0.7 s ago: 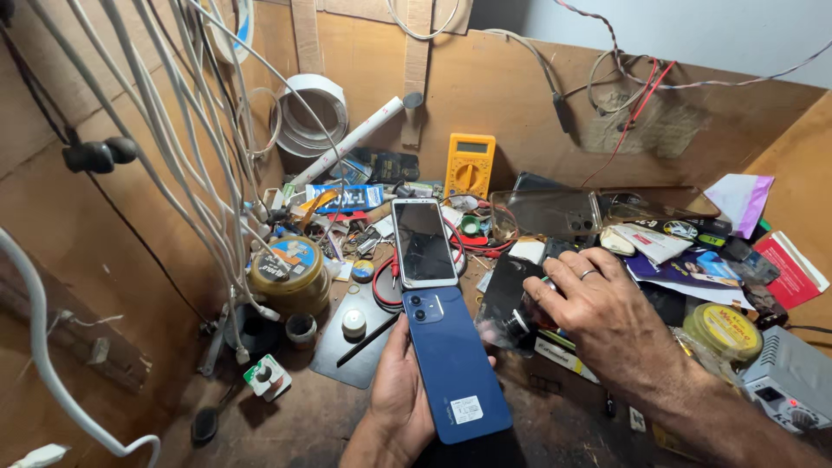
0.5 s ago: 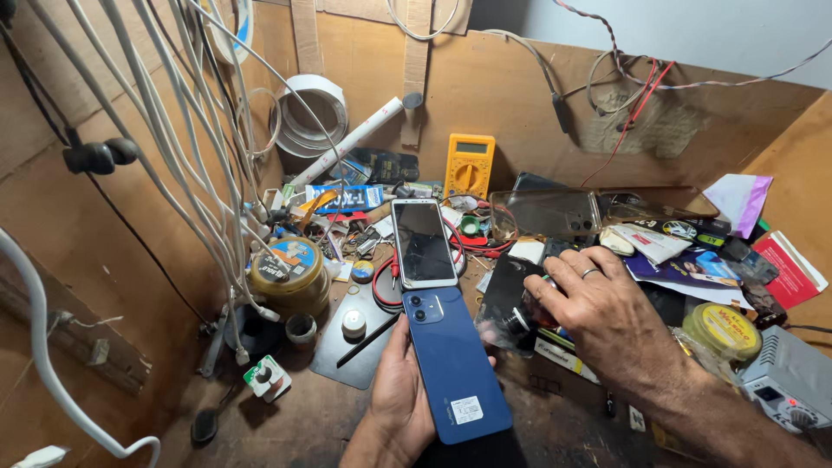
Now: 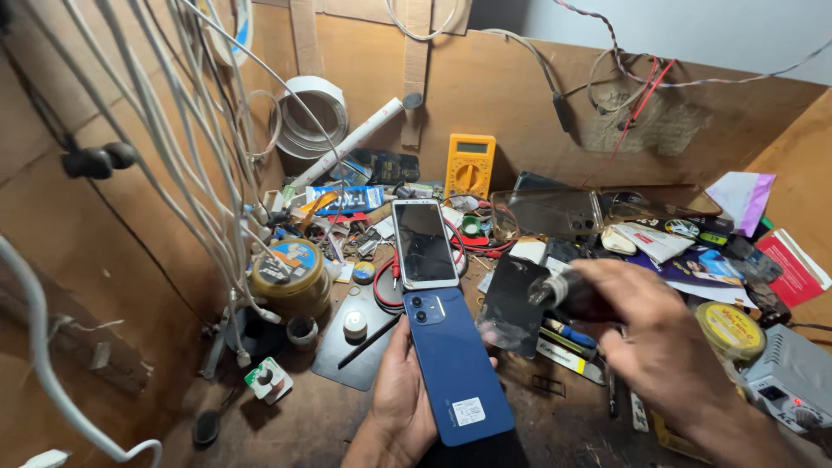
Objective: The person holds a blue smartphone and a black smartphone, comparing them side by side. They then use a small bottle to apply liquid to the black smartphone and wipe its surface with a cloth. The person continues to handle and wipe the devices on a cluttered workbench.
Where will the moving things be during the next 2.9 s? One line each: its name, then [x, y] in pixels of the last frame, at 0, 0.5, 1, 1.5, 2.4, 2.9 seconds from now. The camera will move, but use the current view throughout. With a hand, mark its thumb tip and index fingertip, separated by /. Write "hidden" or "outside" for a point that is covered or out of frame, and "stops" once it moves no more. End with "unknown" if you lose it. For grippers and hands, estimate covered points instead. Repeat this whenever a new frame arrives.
blue smartphone: [456, 364] [457, 366] [460, 370] [447, 369] [437, 369] [431, 374]
brown bottle with white label: [578, 295] [623, 389] [632, 370] stops
left hand: [406, 313]/[464, 320] [407, 315]/[464, 321] [408, 316]/[466, 323] [398, 316]/[457, 325] [388, 318]/[451, 325] [385, 320]/[455, 338]
right hand: [601, 324]/[586, 264] [600, 399]/[637, 368] [582, 423]/[609, 405] [527, 335]/[508, 340] [509, 338]/[497, 343] [480, 337]/[480, 349]

